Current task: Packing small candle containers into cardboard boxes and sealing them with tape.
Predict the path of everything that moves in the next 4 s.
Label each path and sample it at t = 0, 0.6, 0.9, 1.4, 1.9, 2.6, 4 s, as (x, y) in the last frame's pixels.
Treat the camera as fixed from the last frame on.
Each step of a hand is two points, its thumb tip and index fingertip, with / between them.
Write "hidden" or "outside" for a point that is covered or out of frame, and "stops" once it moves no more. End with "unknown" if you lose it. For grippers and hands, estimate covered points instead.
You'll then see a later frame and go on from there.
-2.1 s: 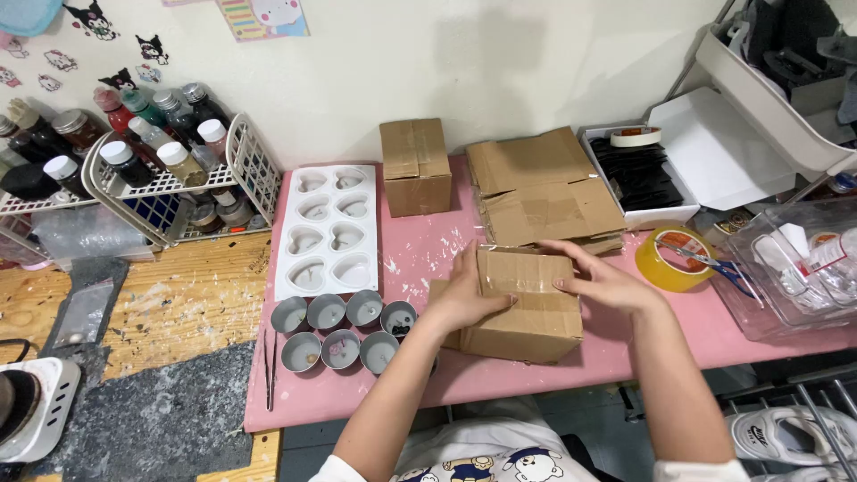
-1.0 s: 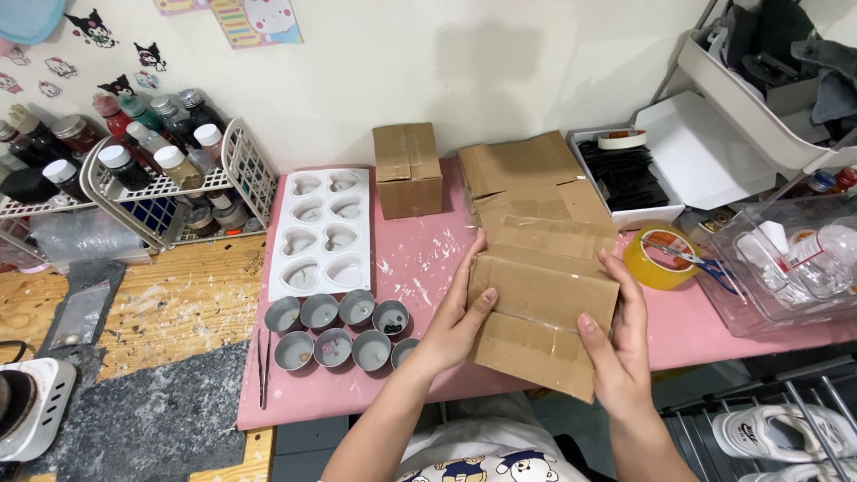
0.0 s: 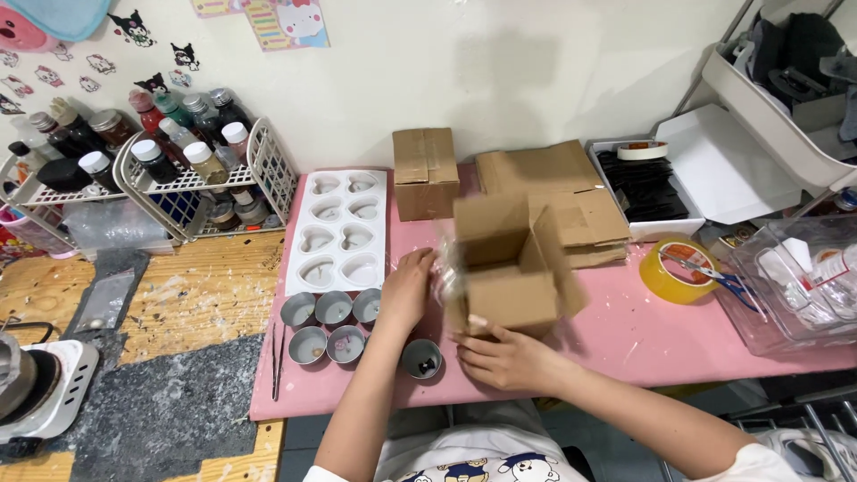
small cardboard box: (509, 274) (504, 291) (514, 314) (528, 333) (531, 295) (536, 291) (505, 300)
left hand: (428, 278)/(434, 253) (503, 355)/(489, 295) (493, 391)/(498, 386) (516, 405)/(510, 360) (501, 331)/(486, 314) (513, 333)/(490, 300) (407, 345)/(396, 306)
right hand: (484, 370)/(465, 355) (535, 283)/(521, 272) (546, 311)/(513, 260) (538, 294)/(535, 258) (566, 301)/(592, 284) (499, 313)/(501, 314) (501, 257)/(498, 234)

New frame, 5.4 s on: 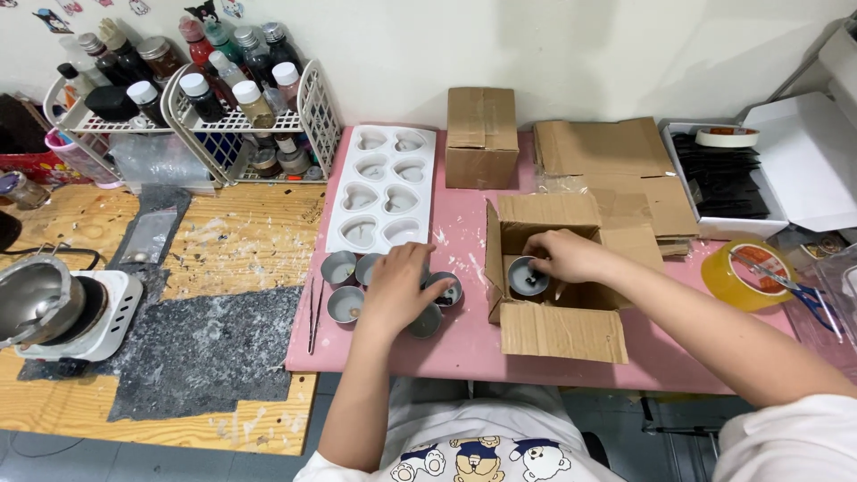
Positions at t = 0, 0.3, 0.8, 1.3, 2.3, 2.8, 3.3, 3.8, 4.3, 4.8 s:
gray candle tin with black decoration: (445, 289) (451, 290) (477, 247) (569, 264) (558, 285) (552, 281) (546, 276) (538, 270) hidden hidden
gray candle tin with pale wax: (424, 320) hidden hidden hidden hidden hidden hidden (417, 311) (543, 267) (536, 293)
left hand: (451, 286)/(433, 246) (460, 312)/(445, 270) (493, 270)/(475, 211) (517, 285)/(477, 209) (491, 284)/(485, 271) (490, 287)/(480, 280) (452, 288)/(443, 275) (420, 337)/(418, 285) (534, 309)/(505, 219) (506, 296)/(474, 235)
right hand: (530, 263)/(526, 255) (527, 268)/(522, 255) (516, 242)/(508, 222) (572, 246)/(571, 238) (565, 266)/(566, 269) (551, 274)/(537, 255) (514, 287)/(519, 247) (527, 280)/(543, 260) (555, 250)/(547, 239) (549, 272)/(546, 271)

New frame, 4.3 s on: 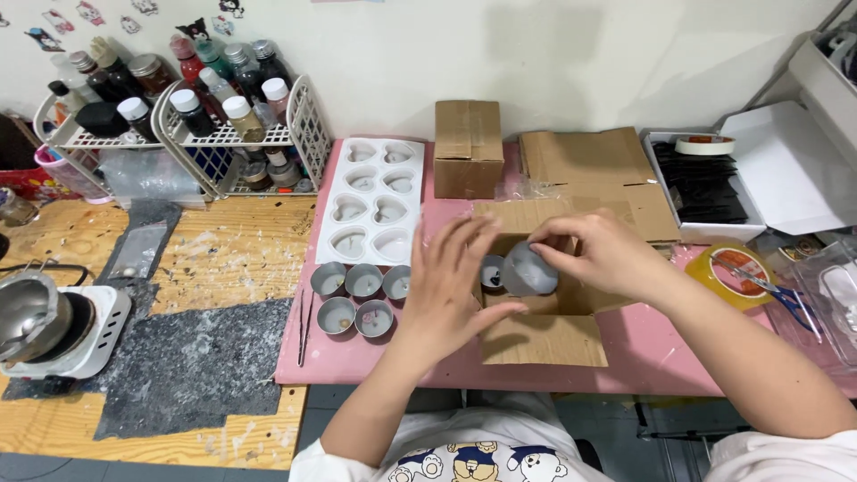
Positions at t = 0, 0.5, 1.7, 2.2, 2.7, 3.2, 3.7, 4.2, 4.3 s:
small cardboard box: (542, 288) (542, 280) (522, 276) (519, 274) (526, 275) (527, 276) stops
gray candle tin with pale wax: (530, 269) (525, 296) hidden hidden hidden hidden hidden hidden hidden
left hand: (521, 310)/(491, 222) (495, 298)/(462, 239) (495, 321)/(481, 290) (497, 293)/(467, 229) (501, 264)/(485, 202) (513, 252)/(524, 235) (524, 284)/(532, 249) (498, 278)/(509, 240) (499, 275)/(515, 255)
right hand: (542, 252)/(533, 242) (538, 274)/(535, 274) (560, 310)/(563, 309) (554, 222)/(569, 198) (559, 243)/(568, 235) (577, 263)/(584, 264) (579, 272)/(576, 272) (569, 275)/(579, 279) (572, 275)/(580, 280)

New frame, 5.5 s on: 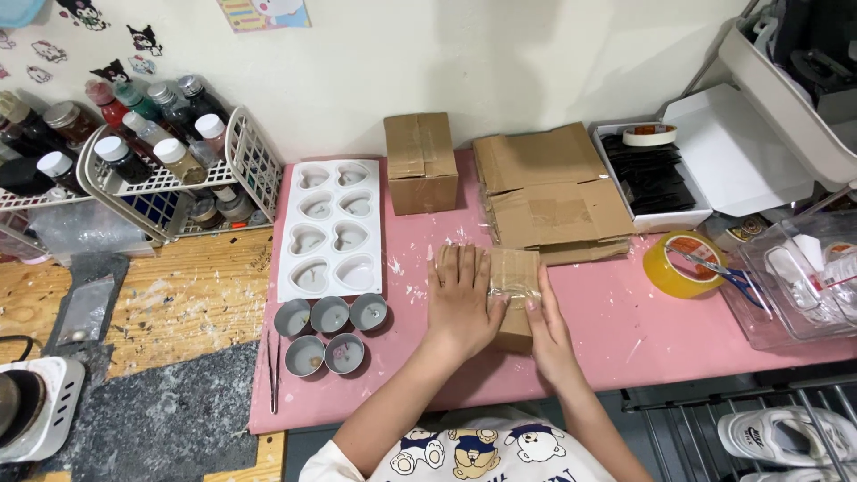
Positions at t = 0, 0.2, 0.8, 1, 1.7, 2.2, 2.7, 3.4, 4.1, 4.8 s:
small cardboard box: (495, 300) (492, 300) (492, 298) (483, 299) (485, 308) (482, 307) (479, 312) (482, 310) (472, 315) (486, 307)
left hand: (503, 297)/(481, 251) (523, 303)/(503, 246) (504, 298)/(478, 240) (494, 302)/(468, 239) (501, 319)/(490, 246) (463, 306)/(470, 249) (489, 306)/(488, 251) (483, 312)/(479, 252) (444, 300)/(444, 272) (460, 300)/(444, 266)
right hand: (531, 302)/(543, 270) (532, 303)/(542, 273) (529, 283)/(520, 295) (526, 283)/(511, 299) (528, 280)/(535, 296) (528, 278)/(534, 293) (509, 292)/(519, 290) (527, 289)/(527, 311) (484, 264)/(486, 260) (529, 249)/(531, 231)

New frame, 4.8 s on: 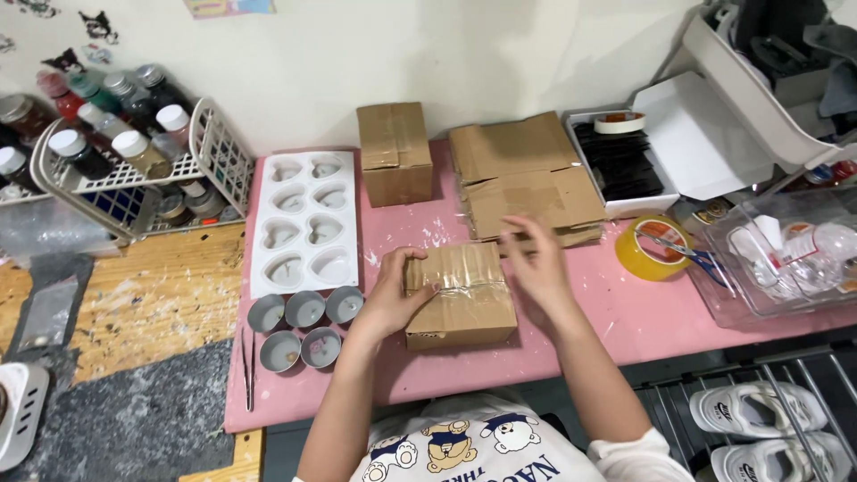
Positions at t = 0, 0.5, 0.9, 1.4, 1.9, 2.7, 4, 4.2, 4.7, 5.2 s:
yellow packing tape roll: (653, 248) (645, 250) (575, 284) (522, 292) (486, 288) (499, 265) (517, 264) (517, 264) (526, 267) (526, 270)
blue-handled scissors: (691, 253) (692, 270) (650, 274) (577, 281) (638, 288) stops
left hand: (437, 289)/(421, 256) (503, 303)/(503, 266) (586, 327)/(568, 255) (540, 342)/(511, 255) (518, 330)/(466, 246) (467, 268)/(477, 245) (476, 266)/(464, 257) (474, 260)/(463, 252) (487, 269)/(475, 257) (474, 267)/(469, 259)
right hand: (504, 236)/(506, 218) (616, 264)/(633, 254) (613, 272)/(590, 271) (623, 251)/(594, 244) (573, 316)/(554, 265) (544, 235)/(531, 267) (542, 264)/(533, 269) (540, 264)/(529, 268) (548, 265)/(536, 269) (556, 264)/(533, 265)

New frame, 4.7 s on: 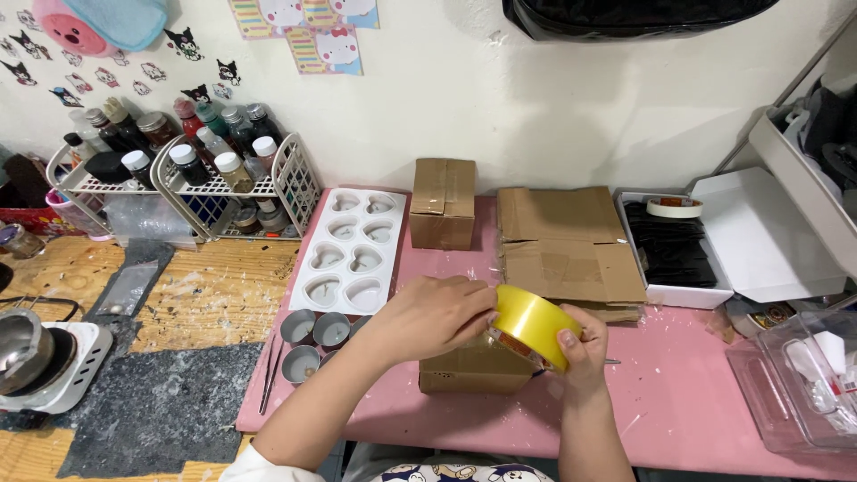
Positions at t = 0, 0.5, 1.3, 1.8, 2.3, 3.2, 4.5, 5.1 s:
yellow packing tape roll: (534, 328) (534, 330) (537, 332) (555, 351) (599, 362) (587, 370) (575, 364) (570, 363)
left hand: (494, 322)/(485, 308) (484, 318)/(482, 310) (500, 322)/(489, 310) (487, 292)/(481, 288) (607, 287)/(594, 274) (582, 376)/(621, 334) (612, 296)/(603, 284) (602, 328)/(602, 319)
right hand: (564, 332)/(554, 334) (571, 333)/(551, 329) (568, 337)/(549, 329) (599, 392)/(569, 369) (586, 411)/(587, 383) (564, 406)/(569, 381) (556, 404)/(563, 385) (604, 352)/(599, 338)

